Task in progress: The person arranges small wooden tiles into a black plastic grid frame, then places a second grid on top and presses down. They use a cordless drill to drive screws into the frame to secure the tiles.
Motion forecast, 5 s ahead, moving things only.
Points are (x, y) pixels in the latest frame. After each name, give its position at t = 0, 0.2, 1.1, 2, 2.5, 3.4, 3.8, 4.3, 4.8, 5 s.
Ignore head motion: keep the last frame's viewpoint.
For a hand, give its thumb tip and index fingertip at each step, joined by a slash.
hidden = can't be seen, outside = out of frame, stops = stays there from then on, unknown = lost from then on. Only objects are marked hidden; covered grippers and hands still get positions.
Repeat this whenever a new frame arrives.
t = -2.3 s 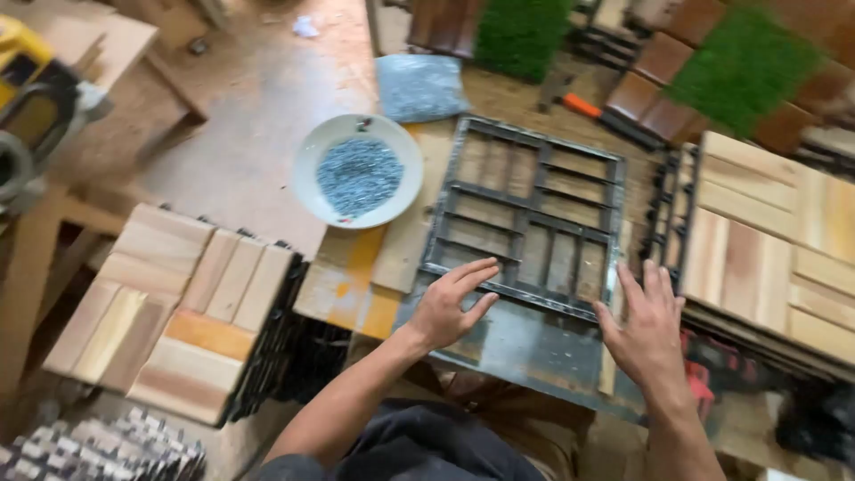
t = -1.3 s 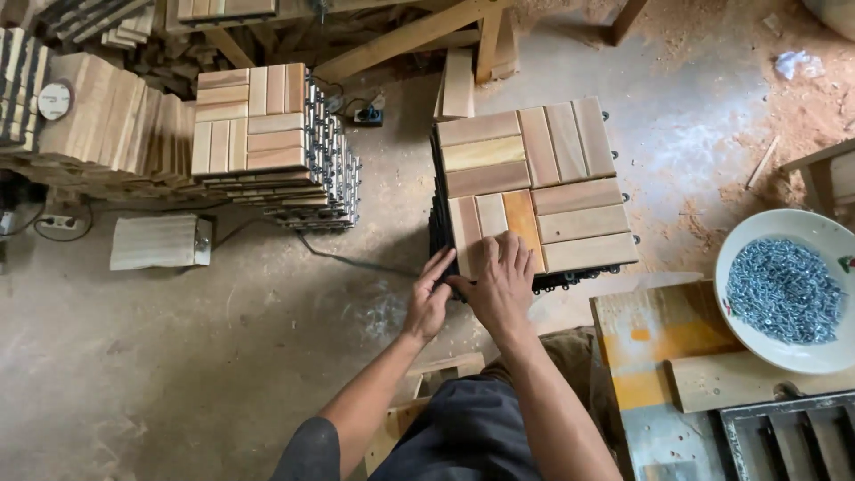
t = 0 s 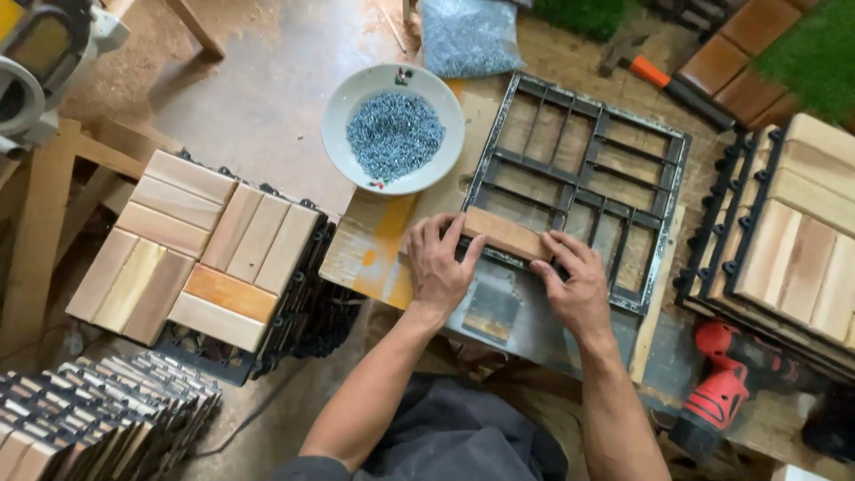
pale tan wooden slat: (216, 322) (216, 322) (208, 322) (444, 236) (516, 204) (516, 213) stops
orange wooden slat: (230, 294) (230, 294) (230, 294) (230, 294) (230, 294) (230, 294) (222, 295) (311, 269) (526, 181) (527, 178)
left hand: (486, 239)/(464, 216) (493, 247)/(466, 220) (217, 392)/(193, 383) (433, 245)/(401, 211) (498, 214)/(485, 191) (405, 266)/(404, 241) (218, 326)/(189, 310) (290, 264)/(258, 246) (510, 178)/(490, 154) (504, 182)/(494, 163)
right hand: (534, 263)/(544, 234) (540, 267)/(547, 239) (237, 358)/(234, 311) (467, 266)/(482, 224) (540, 226)/(540, 207) (424, 244)/(420, 217) (246, 325)/(252, 280) (351, 262)/(333, 241) (545, 204)/(554, 179) (547, 199)/(550, 181)

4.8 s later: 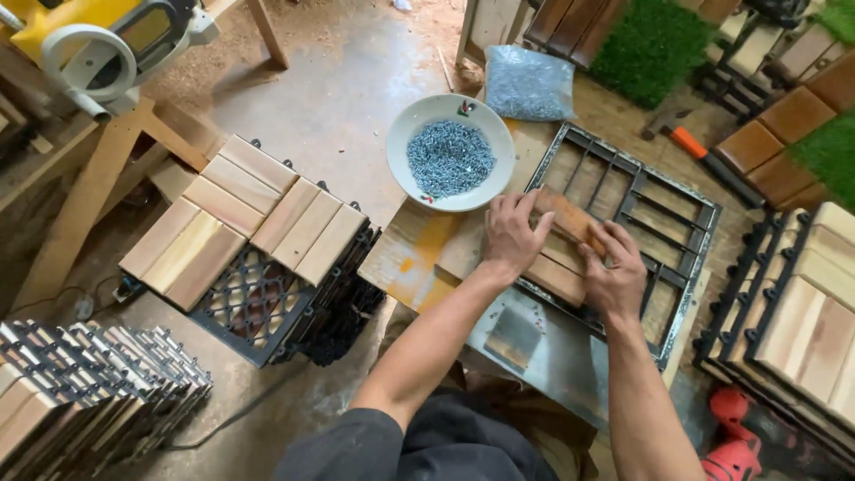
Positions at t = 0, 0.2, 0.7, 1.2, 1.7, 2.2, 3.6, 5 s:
cream wooden slat: (329, 244) (329, 244) (329, 244) (329, 244) (318, 249) (383, 269) (620, 277) (606, 280)
left hand: (554, 216)/(538, 192) (546, 220)/(539, 201) (546, 235)/(541, 206) (449, 286)/(445, 278) (337, 296)/(298, 270) (363, 287)/(352, 268) (628, 256)/(620, 232) (572, 318)/(594, 294)
right hand: (582, 246)/(595, 224) (585, 242)/(590, 226) (570, 243)/(596, 222) (424, 252)/(423, 224) (329, 244)/(339, 199) (422, 281)/(424, 255) (575, 308)/(606, 294) (584, 306)/(603, 281)

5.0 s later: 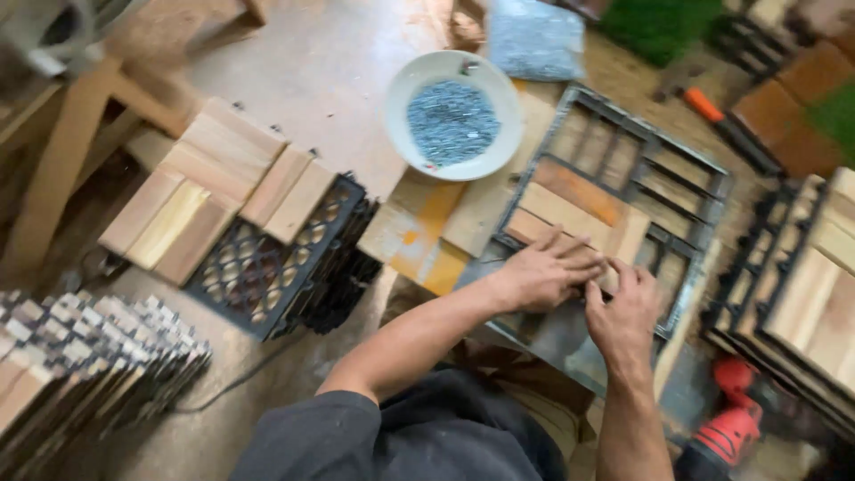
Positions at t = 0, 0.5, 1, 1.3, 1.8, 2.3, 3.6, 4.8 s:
beige wooden slat: (301, 200) (301, 200) (304, 228) (377, 253) (638, 272) (643, 269) (645, 257) (645, 257)
left hand: (578, 295)/(601, 271) (312, 260)/(256, 236) (300, 265)/(253, 247) (356, 261)/(333, 241) (646, 249)/(643, 216) (654, 259)/(657, 218) (291, 244)/(247, 224) (304, 233)/(290, 223)
right hand: (591, 283)/(611, 258) (331, 224)/(328, 171) (336, 226)/(330, 192) (418, 259)/(423, 239) (606, 312)/(649, 296) (607, 304)/(637, 287) (352, 230)/(331, 187) (336, 246)/(325, 218)

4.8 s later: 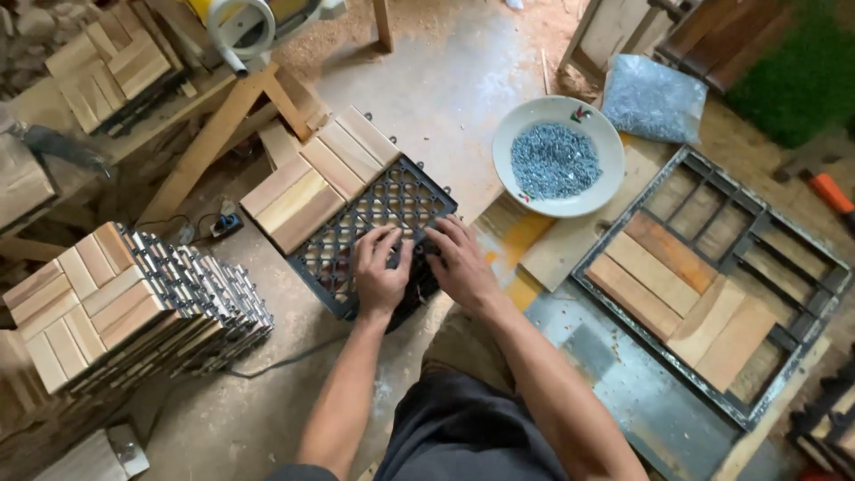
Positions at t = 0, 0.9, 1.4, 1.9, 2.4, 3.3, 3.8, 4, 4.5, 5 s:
dark brown wooden slat: (309, 219) (363, 216) (654, 289) (777, 369) (769, 374) stops
pink-streaked wooden slat: (331, 168) (331, 168) (331, 168) (331, 168) (331, 168) (331, 168) (341, 170) (337, 170) (337, 159) (550, 253)
left hand: (409, 239)/(400, 229) (347, 226)/(347, 220) (624, 281)/(625, 252) (758, 364)/(778, 336) (736, 381)/(764, 363) (340, 221)/(314, 206) (342, 220)/(317, 204) (341, 220)/(315, 205) (342, 219)/(319, 205) (342, 227)/(324, 207)
right hand: (429, 258)/(428, 231) (427, 259)/(422, 226) (631, 325)/(663, 305) (733, 385)/(766, 379) (686, 396)/(753, 375) (355, 225)/(366, 186) (358, 206)/(374, 193) (358, 195)/(370, 182) (355, 188)/(372, 191) (596, 279)/(594, 258)

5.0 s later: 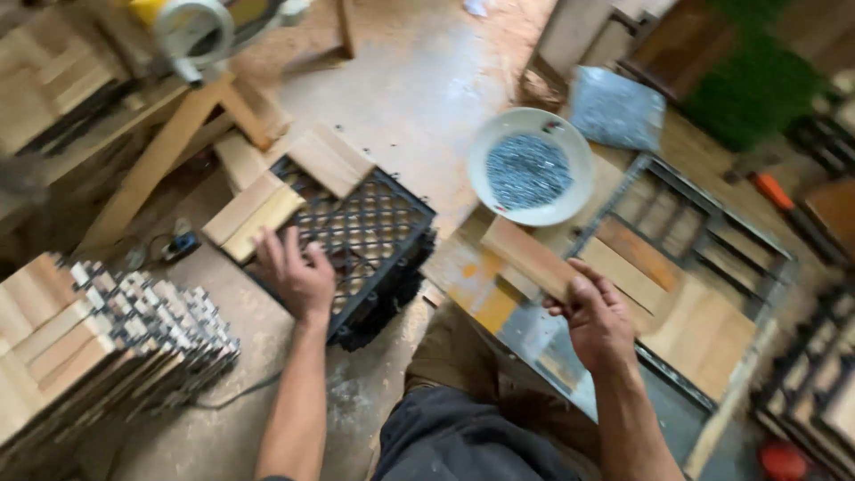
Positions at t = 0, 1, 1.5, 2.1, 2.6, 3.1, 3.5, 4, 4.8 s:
yellowish wooden slat: (262, 223) (262, 223) (262, 223) (273, 215) (403, 238) (760, 257) (735, 258) stops
pink-streaked wooden slat: (532, 259) (727, 283) stops
left hand: (315, 246)/(294, 227) (716, 319)/(704, 268) (637, 295)/(644, 273) (287, 227)/(263, 214) (398, 233)/(398, 234) (697, 305)/(691, 253) (714, 321)/(702, 263) (718, 308)/(709, 244) (421, 238)/(409, 211)
right hand: (577, 281)/(572, 260) (737, 297)/(744, 282) (690, 264)/(715, 245) (358, 238)/(349, 212) (407, 256)/(391, 226) (750, 275)/(767, 250) (753, 282)/(736, 252) (720, 264)/(739, 241) (453, 236)/(458, 205)

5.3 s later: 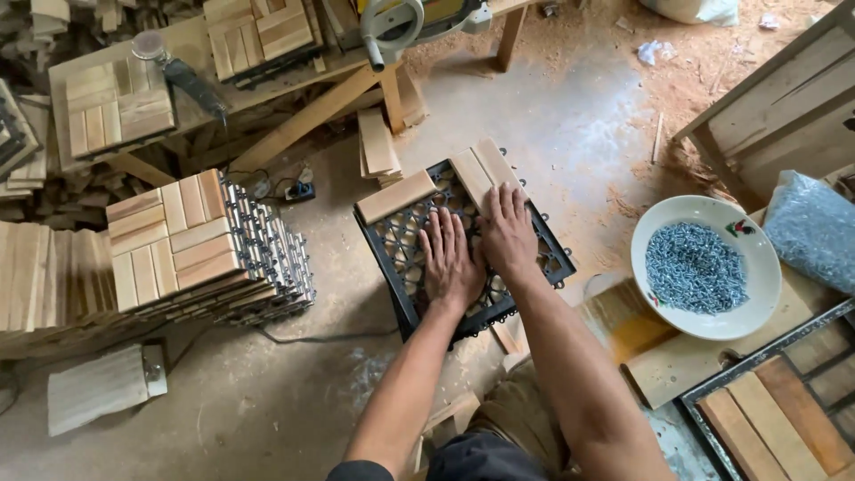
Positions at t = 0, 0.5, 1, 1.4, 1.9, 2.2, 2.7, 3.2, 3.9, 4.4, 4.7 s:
light beige wooden slat: (474, 180) (494, 251) (834, 441) outside outside outside outside stops
greyish-tan wooden slat: (500, 170) (500, 170) (500, 170) (500, 170) (500, 170) (500, 170) (500, 170) (500, 170) (500, 177) (648, 349) outside
left hand: (480, 243)/(456, 214) (470, 239)/(436, 211) (808, 418)/(805, 379) outside outside outside outside (535, 251)/(520, 213) (490, 235)/(454, 203) (619, 335)/(615, 303) (834, 406)/(816, 341)
right hand: (476, 219)/(493, 188) (528, 268)/(526, 249) (833, 480)/outside outside outside outside outside (585, 278)/(600, 253) (503, 210)/(523, 192) (660, 385)/(676, 344) (815, 462)/outside

